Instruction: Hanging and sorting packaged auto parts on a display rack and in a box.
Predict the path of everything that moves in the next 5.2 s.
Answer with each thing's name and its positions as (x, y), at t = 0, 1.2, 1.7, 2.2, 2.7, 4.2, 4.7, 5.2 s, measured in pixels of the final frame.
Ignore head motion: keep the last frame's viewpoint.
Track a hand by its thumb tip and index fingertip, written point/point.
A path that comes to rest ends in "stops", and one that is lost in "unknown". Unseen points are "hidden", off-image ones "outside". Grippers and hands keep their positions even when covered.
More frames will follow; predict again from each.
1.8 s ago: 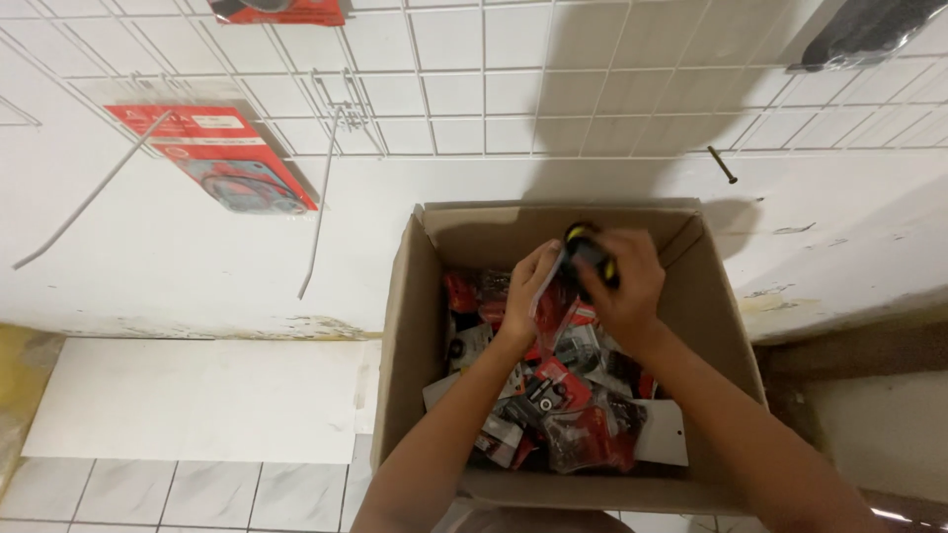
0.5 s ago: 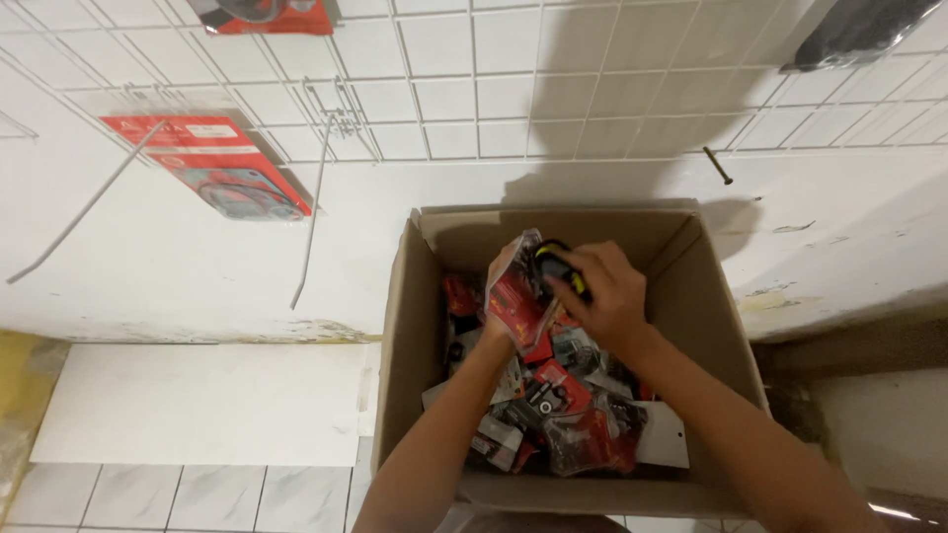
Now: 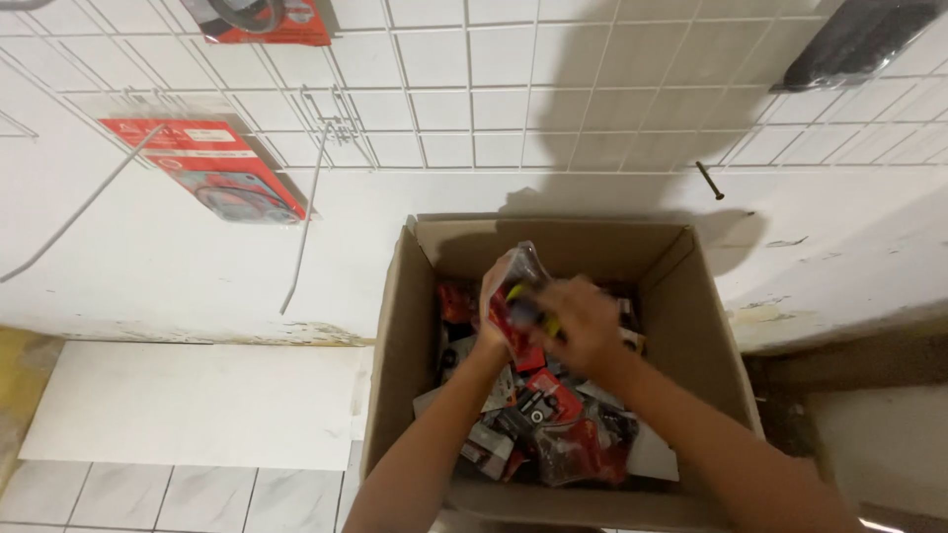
red and clear parts package: (518, 303) (532, 274) (523, 244) (546, 266) (555, 296) (538, 255) (572, 272) (548, 273)
black and yellow cloth: (530, 309) (570, 289) (602, 238) (581, 249) (566, 256) (539, 288) (565, 281) (576, 265)
left hand: (540, 294)/(519, 251) (516, 241)/(527, 254) (514, 225)/(506, 224) (524, 229)/(554, 239) (543, 244)/(557, 247) (510, 241)/(523, 268) (543, 252)/(579, 253) (525, 241)/(566, 239)
right hand: (532, 340)/(532, 292) (569, 272)/(566, 264) (567, 249)/(604, 217) (580, 260)/(584, 228) (557, 256)/(560, 236) (537, 304)/(536, 289) (553, 291)/(553, 265) (567, 266)/(579, 254)

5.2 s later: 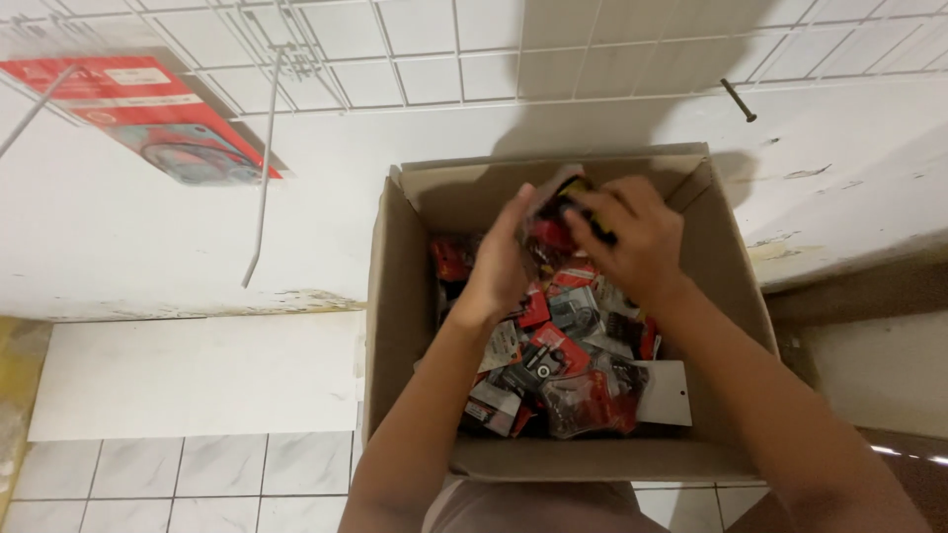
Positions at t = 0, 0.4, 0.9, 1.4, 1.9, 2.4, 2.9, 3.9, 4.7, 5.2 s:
red and clear parts package: (550, 219) (535, 223) (552, 240) (545, 231) (538, 223) (548, 232) (558, 237) (560, 224) (558, 238) (505, 203)
black and yellow cloth: (581, 209) (577, 212) (572, 221) (557, 233) (576, 209) (585, 205) (554, 227) (611, 191) (621, 202) (568, 214)
left hand: (523, 184)/(568, 180) (501, 181)/(546, 177) (544, 189)/(563, 194) (526, 211)/(536, 206) (509, 185)/(543, 181) (523, 197)/(555, 187) (531, 223)/(547, 225) (538, 199)/(560, 176) (547, 247)/(557, 205) (487, 173)/(487, 173)
right hand: (571, 210)/(584, 196) (564, 215)/(576, 204) (562, 224)/(572, 209) (546, 242)/(548, 220) (565, 212)/(577, 197) (571, 208)/(583, 194) (539, 237)/(546, 219) (595, 186)/(601, 174) (584, 217)/(604, 208) (551, 212)/(562, 202)

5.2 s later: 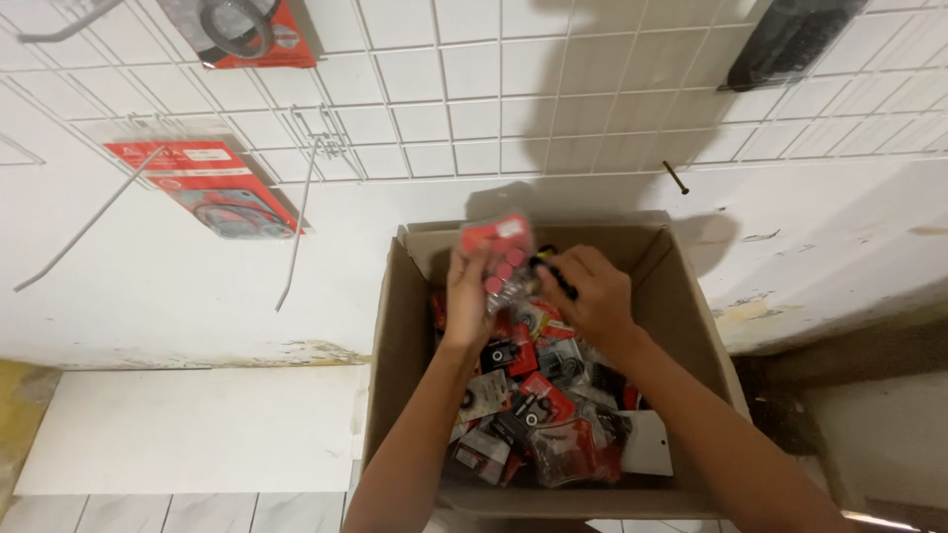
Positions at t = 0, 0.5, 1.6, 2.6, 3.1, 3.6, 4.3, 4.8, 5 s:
red and clear parts package: (499, 262) (491, 254) (525, 278) (530, 283) (514, 275) (512, 268) (522, 261) (542, 265) (548, 264)
black and yellow cloth: (554, 272) (536, 300) (570, 278) (515, 322) (513, 329) (585, 257) (508, 302) (534, 284) (528, 295)
left hand: (484, 236)/(484, 236) (469, 240)/(466, 234) (482, 239)/(544, 238) (501, 250)/(541, 255) (468, 248)/(518, 233) (457, 242)/(486, 244) (518, 230)/(514, 228) (521, 249)/(546, 257) (521, 258)/(546, 264)
right hand: (539, 271)/(549, 262) (523, 303)/(535, 294) (549, 278)/(576, 276) (503, 342)/(512, 315) (510, 346)/(518, 338) (584, 223)/(586, 228) (499, 331)/(499, 294) (541, 298)/(543, 283) (518, 323)/(523, 291)

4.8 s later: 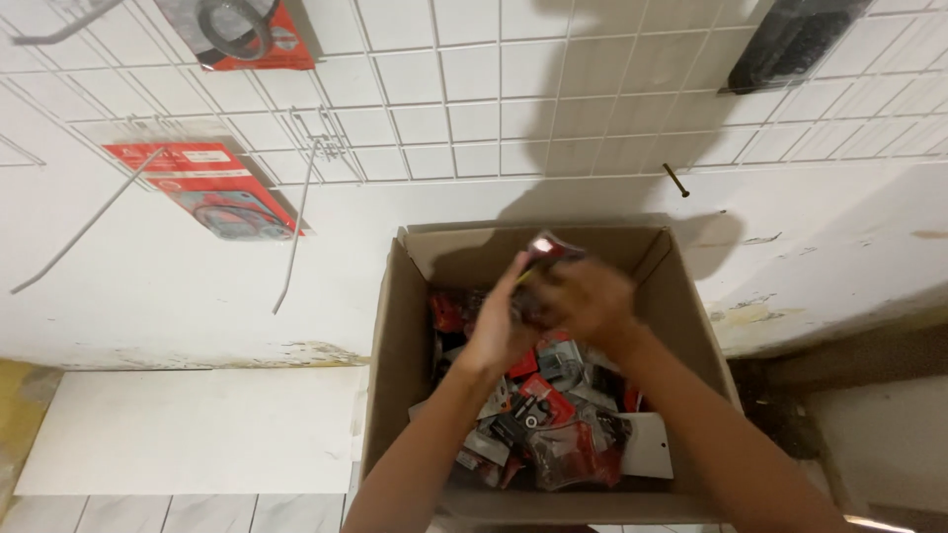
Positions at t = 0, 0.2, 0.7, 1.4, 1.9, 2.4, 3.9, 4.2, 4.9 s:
red and clear parts package: (542, 269) (549, 269) (537, 284) (544, 272) (518, 289) (511, 289) (514, 339) (519, 332) (525, 301)
black and yellow cloth: (535, 289) (528, 300) (500, 340) (541, 297) (501, 342) (507, 329) (527, 315) (534, 302) (508, 332)
left hand: (521, 253)/(547, 262) (521, 262)/(547, 269) (509, 257)/(541, 268) (523, 269)/(545, 277) (496, 260)/(526, 269) (502, 268)/(511, 264) (541, 284)/(549, 295) (543, 297)/(554, 305) (536, 291)/(546, 294)
right hand: (541, 303)/(544, 288) (518, 329)/(523, 296) (493, 383)/(488, 351) (526, 310)/(540, 281) (493, 369)/(499, 343) (508, 362)/(511, 352) (524, 355)/(518, 311) (547, 336)/(527, 306) (513, 375)/(503, 346)

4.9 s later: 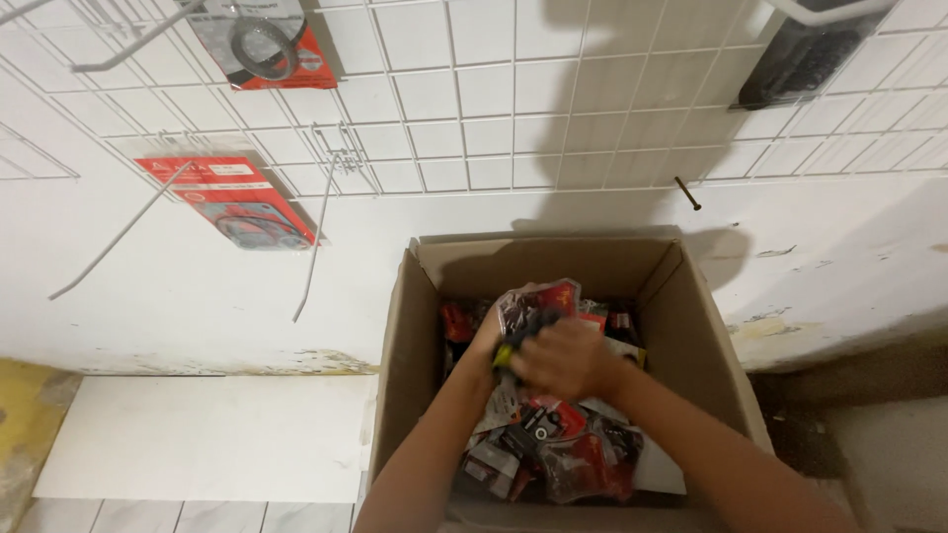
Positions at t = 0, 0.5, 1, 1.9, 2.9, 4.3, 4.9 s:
red and clear parts package: (536, 311) (537, 330) (536, 325) (530, 317) (543, 299) (523, 311) (515, 298)
black and yellow cloth: (518, 342) (563, 297) (569, 290) (543, 310) (537, 317) (561, 291) (508, 362)
left hand: (547, 301)/(557, 304) (553, 305)/(562, 303) (550, 302)/(559, 296) (548, 310)/(554, 297) (526, 280)/(534, 292) (511, 272)/(516, 287) (478, 273)/(504, 283)
right hand: (524, 386)/(514, 355) (567, 333)/(558, 286) (558, 306)/(572, 278) (527, 320)/(550, 312) (528, 316)/(541, 306) (546, 300)/(564, 282) (496, 383)/(507, 358)

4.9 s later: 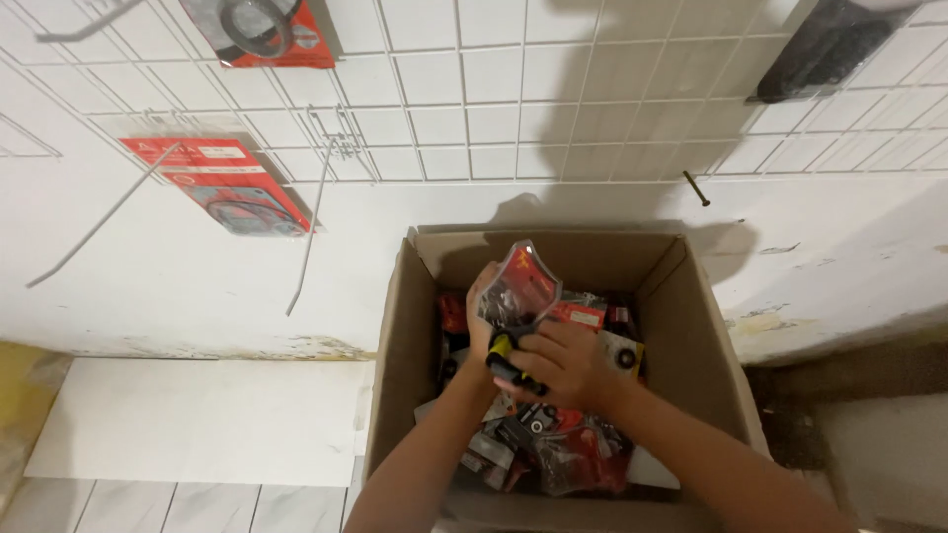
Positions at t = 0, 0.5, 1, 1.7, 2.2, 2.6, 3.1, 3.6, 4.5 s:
red and clear parts package: (518, 293) (540, 301) (549, 324) (541, 303) (537, 324) (543, 330) (544, 320) (532, 299) (545, 305)
black and yellow cloth: (511, 360) (533, 320) (580, 281) (522, 341) (556, 301) (565, 293) (581, 281) (545, 321) (531, 344)
left hand: (481, 266)/(507, 278) (530, 277)/(528, 301) (544, 278)/(539, 304) (537, 284)/(538, 294) (534, 293)/(545, 291) (537, 294)/(553, 291) (535, 287)/(548, 292) (505, 273)/(511, 291) (533, 281)/(531, 298)
right hand: (498, 381)/(510, 356) (518, 342)/(553, 325) (562, 282)/(584, 271) (520, 363)/(526, 348) (546, 334)/(558, 302) (550, 300)/(570, 284) (561, 277)/(581, 269) (523, 323)/(542, 313) (513, 363)/(533, 338)

